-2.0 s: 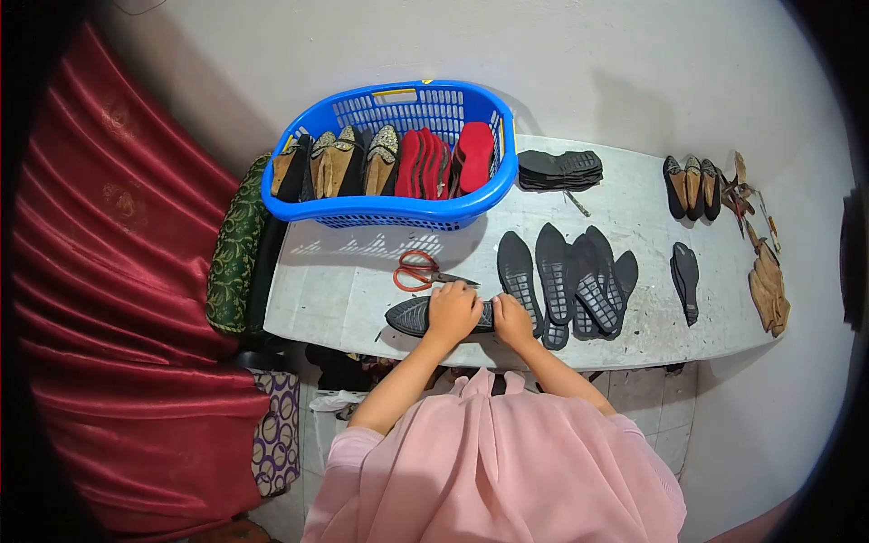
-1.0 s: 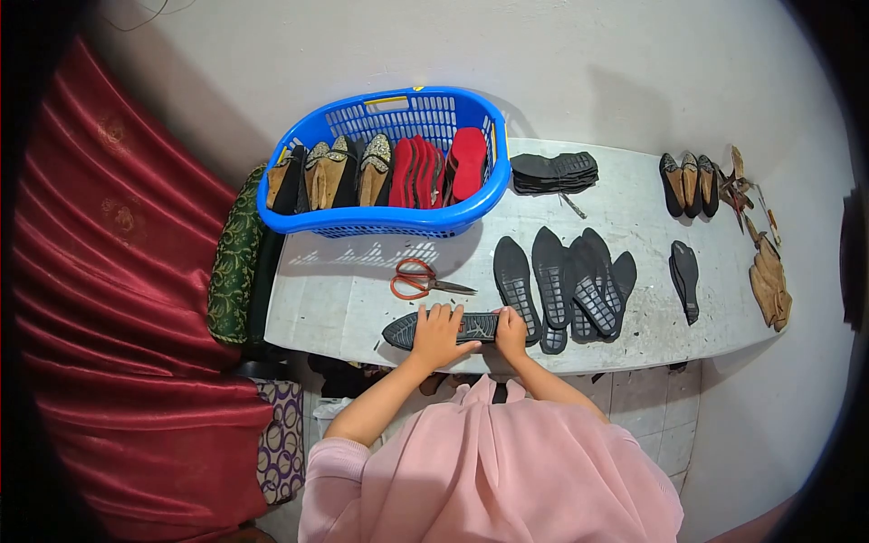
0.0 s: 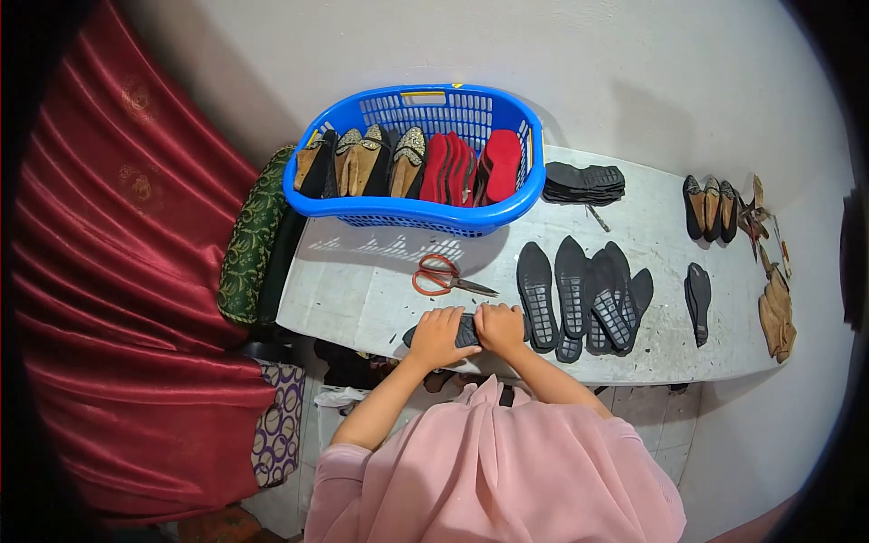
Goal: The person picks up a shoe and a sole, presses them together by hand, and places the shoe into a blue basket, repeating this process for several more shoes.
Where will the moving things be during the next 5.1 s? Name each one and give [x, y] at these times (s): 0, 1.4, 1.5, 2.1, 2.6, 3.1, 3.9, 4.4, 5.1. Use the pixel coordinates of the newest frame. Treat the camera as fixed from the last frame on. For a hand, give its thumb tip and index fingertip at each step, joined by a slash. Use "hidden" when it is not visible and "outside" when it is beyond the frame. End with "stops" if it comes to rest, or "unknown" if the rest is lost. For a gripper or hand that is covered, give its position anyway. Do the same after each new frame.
black loafer with gold patterned toe: [464, 331] [447, 317] [444, 307] [418, 264] [332, 166] [332, 157] [337, 147] stops
left hand: [478, 349]/[462, 310] [384, 302]/[407, 301] [359, 298]/[394, 287] [402, 274]/[372, 241] [309, 145]/[299, 130] [319, 120]/[328, 125] [318, 153]/[319, 144] [432, 243]/[433, 232] [640, 319]/[645, 299]
right hand: [479, 311]/[484, 317] [482, 349]/[453, 307] [475, 347]/[446, 297] [437, 295]/[409, 272] [331, 166]/[337, 149] [318, 153]/[344, 142] [371, 202]/[364, 177] [590, 312]/[591, 304] [671, 362]/[668, 356]

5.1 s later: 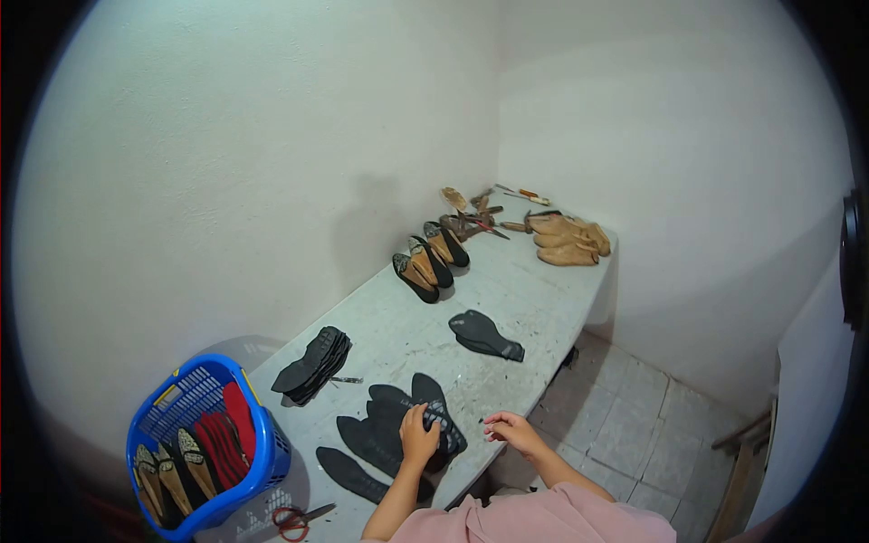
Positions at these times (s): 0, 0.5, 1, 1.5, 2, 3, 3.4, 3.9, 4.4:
black loafer with grey patterned toe: [445, 244] [445, 244] [443, 239] [460, 246] [518, 320] [371, 511] [335, 533] [332, 533] [344, 516]
left hand: [436, 423]/[425, 407] [453, 392]/[432, 378] [453, 390]/[432, 375] [453, 391]/[432, 376] [452, 400]/[436, 384] [343, 518]/[366, 501] [325, 535]/[331, 514] outside/[328, 530] [334, 528]/[339, 515]
right hand: [490, 425]/[484, 422] [462, 318]/[461, 309] [453, 269]/[453, 240] [471, 252]/[477, 246] [551, 309]/[540, 320] [424, 532]/[390, 524] outside [426, 446]/[427, 422] [423, 449]/[418, 447]

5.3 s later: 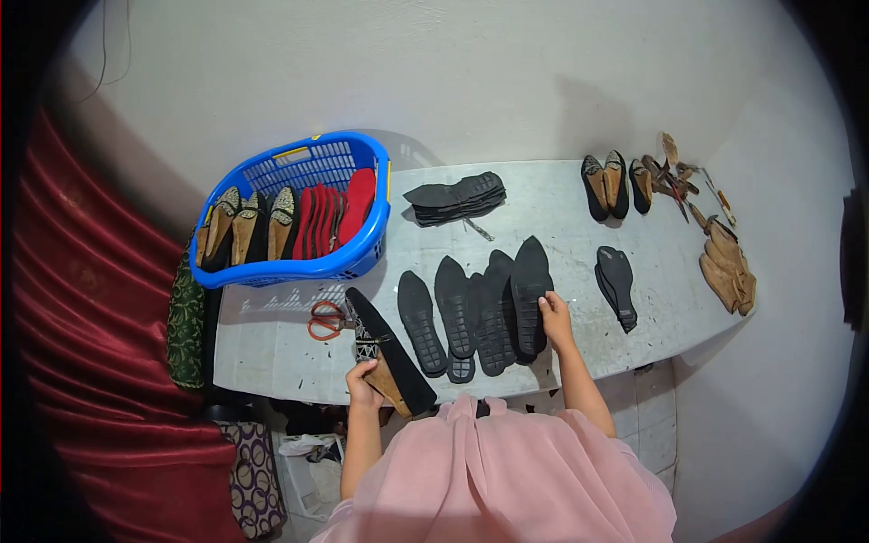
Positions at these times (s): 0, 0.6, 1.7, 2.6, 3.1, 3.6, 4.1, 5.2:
black loafer with grey patterned toe: [388, 356] [395, 360] [486, 316] [481, 343] [480, 345] [469, 345] [520, 334] [518, 318]
black rubber sole with red logo: [530, 293] [502, 307] [518, 301] [479, 320] [474, 328] [459, 340] [514, 327] [510, 308]
left hand: [370, 362]/[378, 352] [374, 367]/[383, 357] [454, 342]/[478, 304] [484, 313]/[477, 282] [474, 313]/[465, 304] [420, 334]/[408, 326] [477, 316]/[467, 307] [471, 293]/[469, 291]
right hand: [538, 298]/[536, 295] [504, 318]/[512, 314] [529, 333]/[535, 290] [496, 355]/[489, 334] [492, 356]/[489, 322] [513, 352]/[506, 319] [560, 346]/[559, 298] [549, 326]/[548, 296]

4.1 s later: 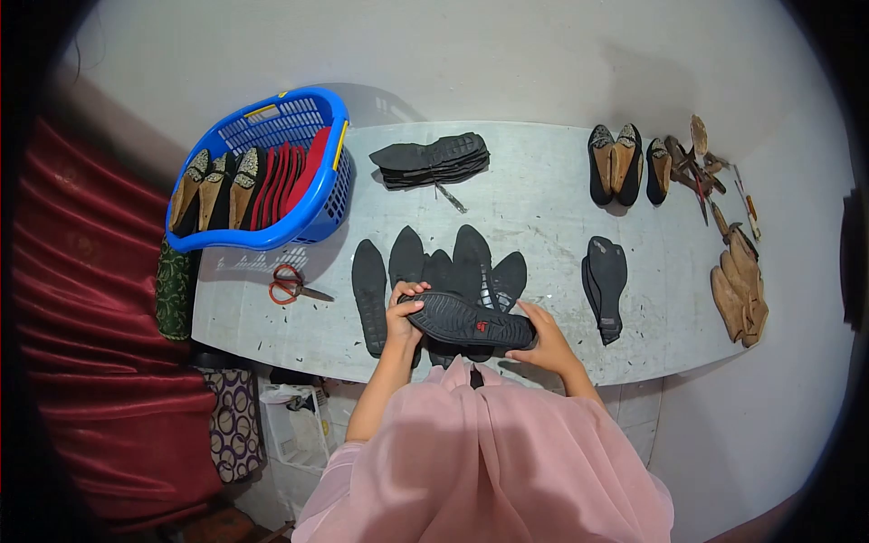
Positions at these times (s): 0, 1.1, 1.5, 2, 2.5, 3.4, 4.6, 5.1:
black loafer with grey patterned toe: [464, 335] [468, 315] [473, 325] [471, 329] [481, 334] [477, 337] [465, 334] [465, 312]
black rubber sole with red logo: [467, 320] [468, 298] [474, 306] [472, 311] [480, 314] hidden [464, 318] [465, 297]
left hand: [417, 307]/[408, 295] [417, 278]/[419, 274] [436, 310]/[428, 304] [434, 313]/[425, 300] [484, 322]/[464, 308] [481, 311]/[472, 309] [444, 342]/[436, 313] [438, 326]/[430, 303]
right hand: [511, 355]/[521, 300] [502, 331]/[508, 294] [514, 328]/[515, 304] [499, 329]/[512, 310] [499, 330]/[514, 312] [495, 303]/[500, 314] [488, 342]/[498, 309] [503, 319]/[510, 284]

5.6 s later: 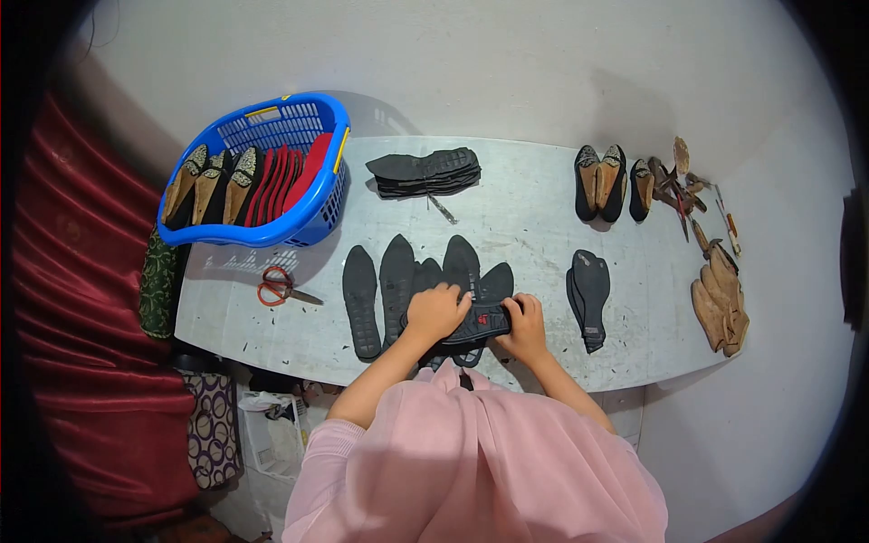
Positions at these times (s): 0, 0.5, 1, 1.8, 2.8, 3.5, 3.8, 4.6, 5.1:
black loafer with grey patterned toe: [464, 334] [467, 330] [467, 331] [460, 339] [459, 327] [463, 322] [459, 317] [443, 298] [395, 324]
black rubber sole with red logo: [468, 320] [471, 318] [469, 318] [460, 322] [457, 313] [465, 307] [458, 303] [439, 285] [385, 297]
left hand: [467, 291]/[454, 293] [469, 293]/[455, 299] [474, 293]/[459, 298] [451, 301]/[435, 314] [435, 288]/[429, 302] [473, 333]/[487, 304] [426, 321]/[448, 296] [412, 314]/[407, 288] [354, 326]/[325, 292]
right hand: [498, 331]/[505, 301] [501, 289]/[507, 299] [486, 289]/[493, 302] [458, 294]/[467, 307] [491, 330]/[492, 293] [498, 322]/[492, 284] [504, 314]/[496, 281] [491, 295]/[475, 269] [457, 352]/[436, 303]

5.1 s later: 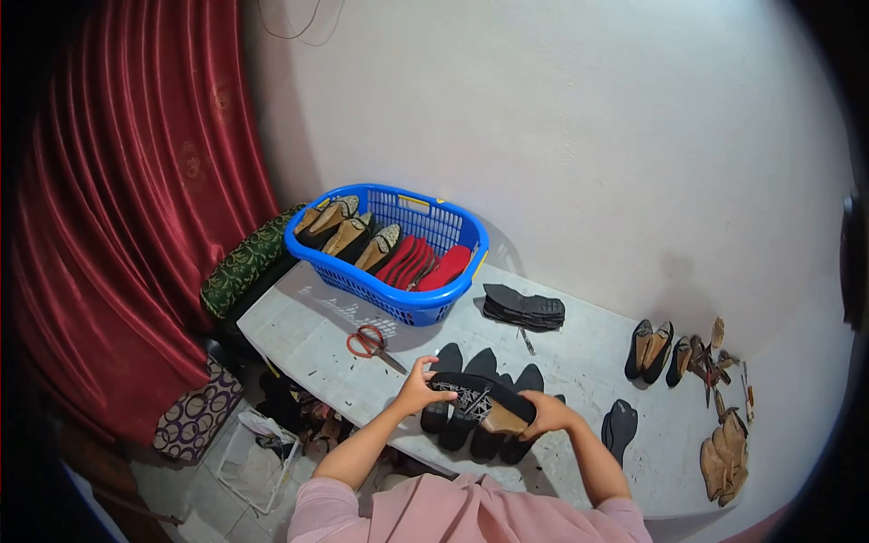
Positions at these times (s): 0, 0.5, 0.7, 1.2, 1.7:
black loafer with grey patterned toe: [483, 403] [403, 345] [368, 309] [360, 221] [353, 228]
black rubber sole with red logo: [485, 381] [393, 356] [357, 317] hidden hidden
left hand: [454, 393]/[437, 361] [347, 317]/[363, 300] [323, 268]/[347, 257] [368, 174]/[376, 180] [377, 203]/[375, 193]
right hand: [522, 437]/[517, 400] [423, 381]/[414, 371] [379, 340]/[376, 330] [346, 233]/[368, 233] [341, 230]/[362, 251]

